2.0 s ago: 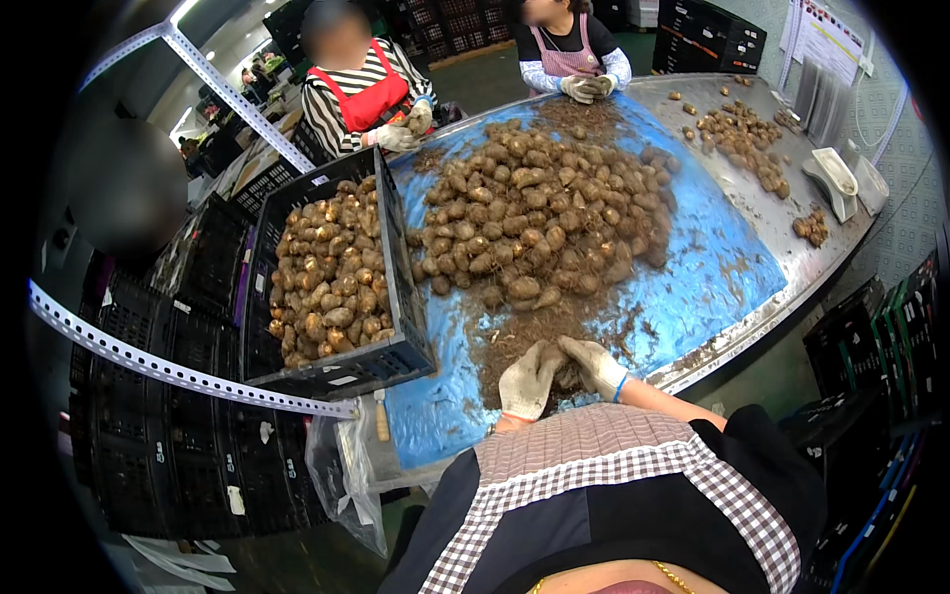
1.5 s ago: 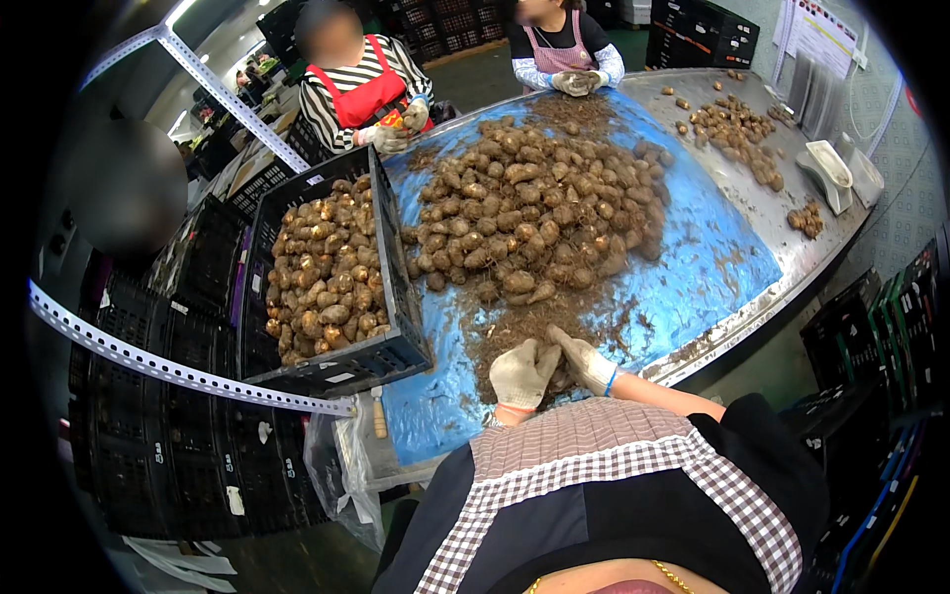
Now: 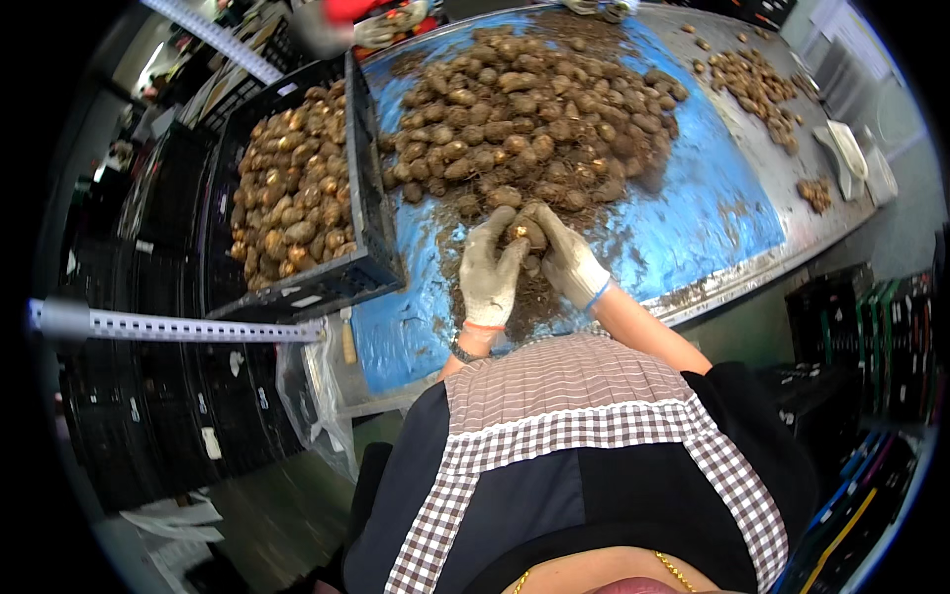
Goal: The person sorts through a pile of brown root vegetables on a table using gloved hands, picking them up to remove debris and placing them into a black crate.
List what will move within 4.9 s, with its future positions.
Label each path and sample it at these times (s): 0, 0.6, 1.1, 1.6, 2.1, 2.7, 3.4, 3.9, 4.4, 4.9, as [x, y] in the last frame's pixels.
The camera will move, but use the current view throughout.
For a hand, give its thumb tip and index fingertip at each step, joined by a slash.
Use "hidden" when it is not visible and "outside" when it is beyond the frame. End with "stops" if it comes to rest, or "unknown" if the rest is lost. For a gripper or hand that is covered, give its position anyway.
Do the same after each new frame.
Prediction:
round brown taro with orange tip: [524, 233] [523, 241] [501, 238] [518, 217] [518, 223] [519, 204] [511, 226] [513, 230] [513, 232] [522, 226]
left hand: [520, 237]/[507, 213] [497, 236]/[502, 246] [484, 239]/[491, 245] [489, 250]/[483, 238] [510, 244]/[495, 223] [480, 240]/[490, 231] [517, 235]/[500, 210] [480, 218]/[478, 211] [485, 219]/[482, 216] [507, 228]/[503, 219]
right hand: [547, 205]/[521, 219] [519, 211]/[501, 220] [504, 249]/[490, 225] [532, 223]/[509, 193] [525, 232]/[512, 205] [532, 224]/[514, 181] [519, 247]/[507, 194] stops

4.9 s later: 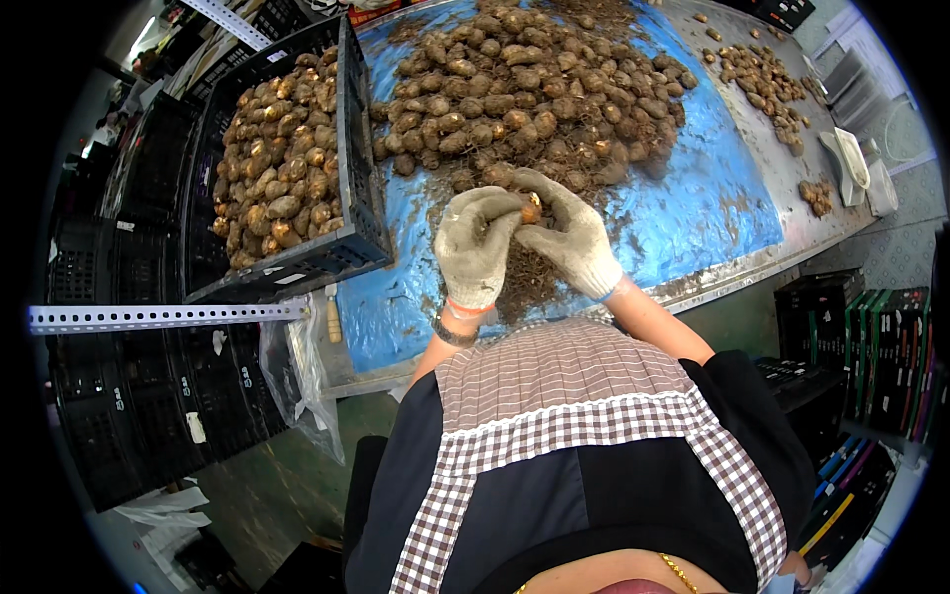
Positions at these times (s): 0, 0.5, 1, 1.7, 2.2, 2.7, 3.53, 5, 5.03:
round brown taro with orange tip: [527, 211] [518, 208] [503, 225] [515, 209] hidden hidden [520, 199] [530, 197] [532, 193]
left hand: [511, 212]/[507, 201] [517, 215]/[504, 190] [466, 195]/[469, 188] [471, 208]/[478, 201] [518, 218]/[505, 198] [493, 191]/[507, 205] [503, 199]/[500, 177] [488, 203]/[495, 202] [488, 203]/[499, 202]
right hand: [518, 236]/[520, 176] [517, 235]/[525, 166] [512, 248]/[511, 193] [515, 237]/[519, 176] [517, 200]/[503, 181] [488, 212]/[479, 182] [513, 221]/[508, 153] [547, 207]/[535, 169] [547, 208]/[537, 168]

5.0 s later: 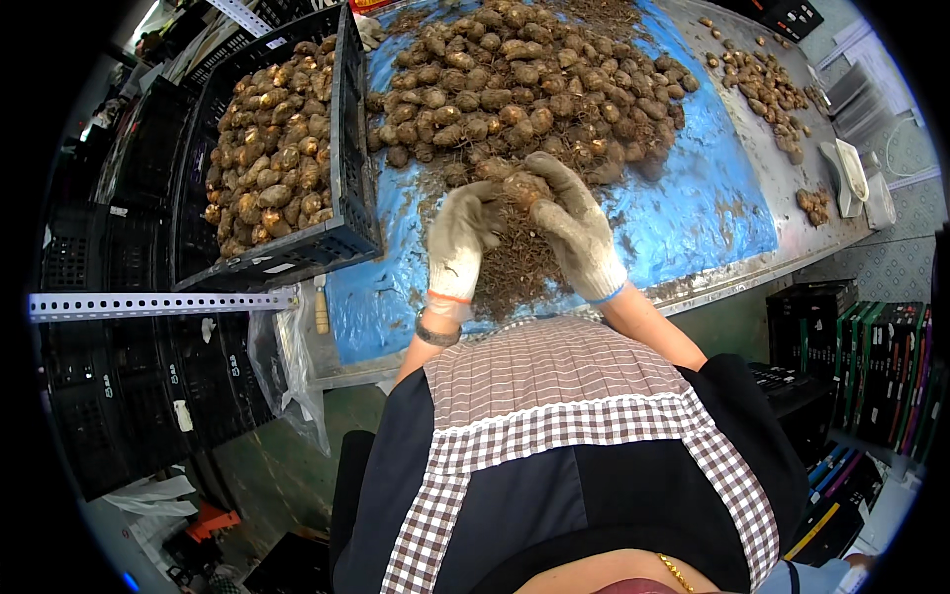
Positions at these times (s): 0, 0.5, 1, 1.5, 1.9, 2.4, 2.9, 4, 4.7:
round brown taro with orange tip: [525, 190] [519, 213] [511, 228] [509, 225] [492, 200] [525, 191] [508, 207] [533, 215] [543, 209]
left hand: [480, 198]/[491, 198] [536, 247]/[532, 221] [527, 249]/[499, 232] [534, 253]/[523, 227] [520, 222]/[495, 210] [496, 202]/[487, 193] [488, 186]/[485, 176] [526, 212]/[522, 194] [532, 207]/[521, 184]
right hand: [540, 206]/[532, 165] [507, 213]/[506, 188] [469, 183]/[493, 193] [483, 187]/[493, 176] [504, 187]/[502, 164] [540, 193]/[520, 166] [514, 234]/[509, 180] [510, 240]/[524, 156] [546, 233]/[545, 157]

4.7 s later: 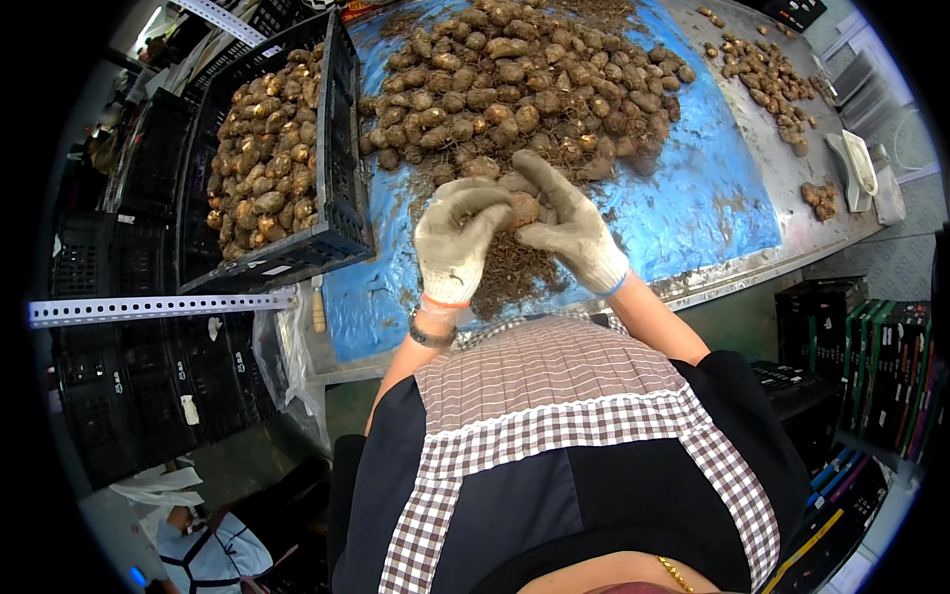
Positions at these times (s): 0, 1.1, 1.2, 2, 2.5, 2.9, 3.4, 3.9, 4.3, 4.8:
round brown taro with orange tip: [520, 209] [571, 189] [565, 189] [545, 194] [588, 176] [620, 164] hidden hidden hidden hidden
oblong brown taro with yellow tip: hidden hidden hidden hidden hidden hidden hidden [616, 115] [563, 152] [557, 160]
left hand: [508, 207]/[497, 185] [571, 199]/[558, 167] [567, 197]/[559, 178] [528, 185]/[527, 174] [548, 207]/[547, 199] [491, 209]/[492, 210] [510, 215]/[509, 203] [532, 207]/[529, 190] [550, 157]/[538, 135] [540, 164]/[538, 150]
right hand: [520, 233]/[522, 156] [566, 210]/[561, 146] [561, 217]/[556, 149] [548, 215]/[552, 159] [550, 231]/[552, 176] [638, 170]/[625, 164] [598, 127]/[607, 102] [611, 113]/[612, 93] [591, 155]/[575, 124] [577, 158]/[573, 126]

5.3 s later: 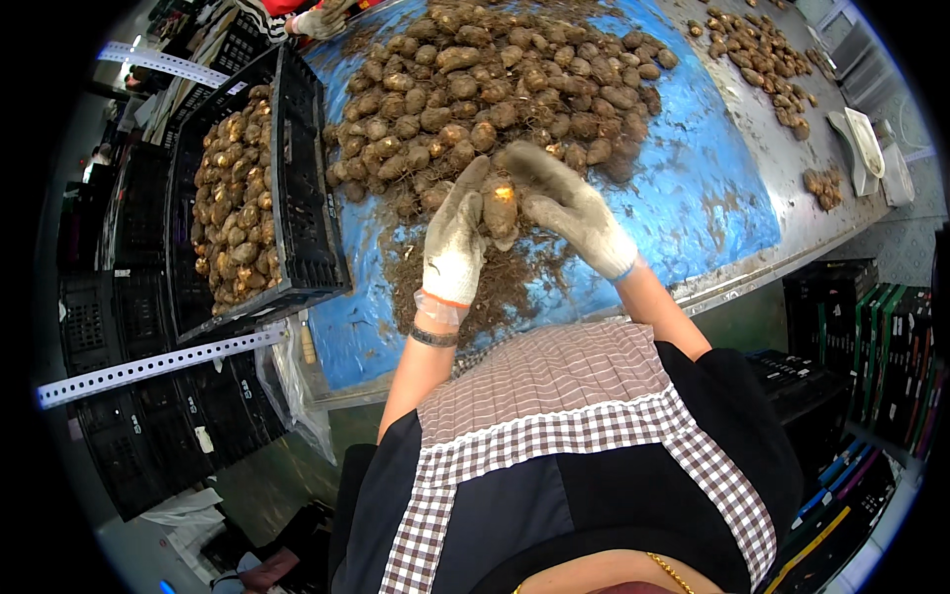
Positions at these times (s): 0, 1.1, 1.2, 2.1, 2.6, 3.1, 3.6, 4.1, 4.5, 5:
oblong brown taro with yellow tip: [500, 208] [500, 204] [501, 207] [504, 221] [506, 216] [506, 225] [506, 222] [514, 236] [745, 140] hidden
left hand: [460, 188]/[474, 162] [490, 214]/[478, 184] [492, 216]/[477, 186] [435, 201]/[436, 188] [422, 205]/[439, 211] [466, 213]/[461, 207] [470, 216]/[478, 222] [466, 214]/[460, 226] [425, 260]/[422, 256] [467, 258]/[456, 240]
right hand: [528, 203]/[514, 161] [504, 223]/[502, 171] [504, 226]/[501, 173] [500, 249]/[511, 159] [514, 240]/[519, 159] [512, 251]/[512, 186] [518, 247]/[515, 184] [532, 243]/[520, 197] [680, 141]/[657, 133] [549, 150]/[559, 137]

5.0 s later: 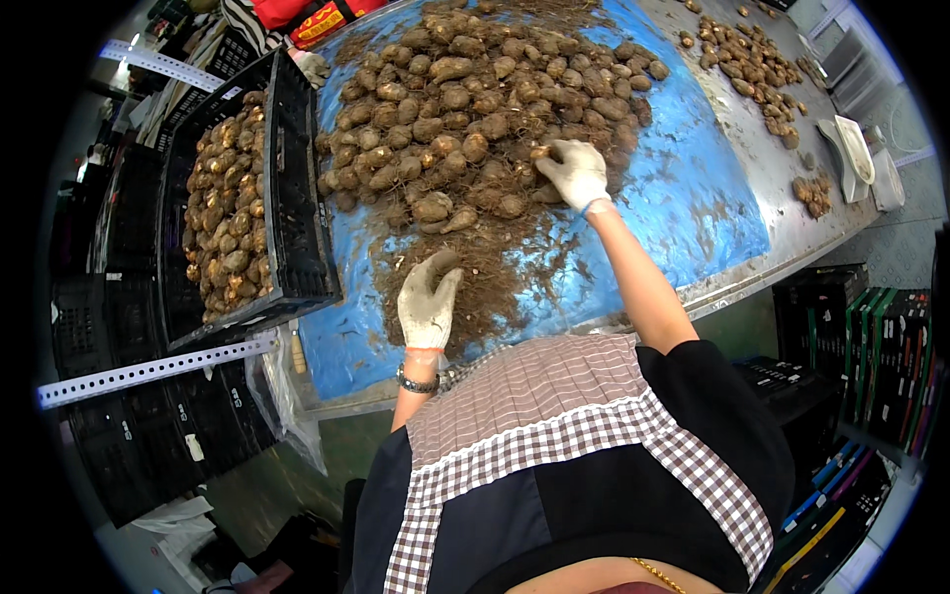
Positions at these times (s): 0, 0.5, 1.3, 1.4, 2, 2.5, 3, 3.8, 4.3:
small brown taro with white tip: [542, 153] [498, 213] [486, 216] [491, 211] [489, 211] [501, 204] [502, 198] [719, 137] hidden
left hand: [458, 270]/[446, 251] [505, 230]/[499, 206] [440, 215]/[486, 213] [460, 216]/[489, 210] [490, 217]/[479, 199] [511, 219]/[487, 181] [502, 210]/[477, 183] [454, 243]/[451, 237] [465, 235]/[458, 222]
right hand: [540, 162]/[549, 149] [506, 208]/[509, 195] [507, 230]/[485, 188] [506, 222]/[491, 180] [500, 205]/[487, 194] [522, 187]/[503, 178] [527, 183]/[503, 189] [685, 141]/[668, 131] [582, 137]/[577, 125]

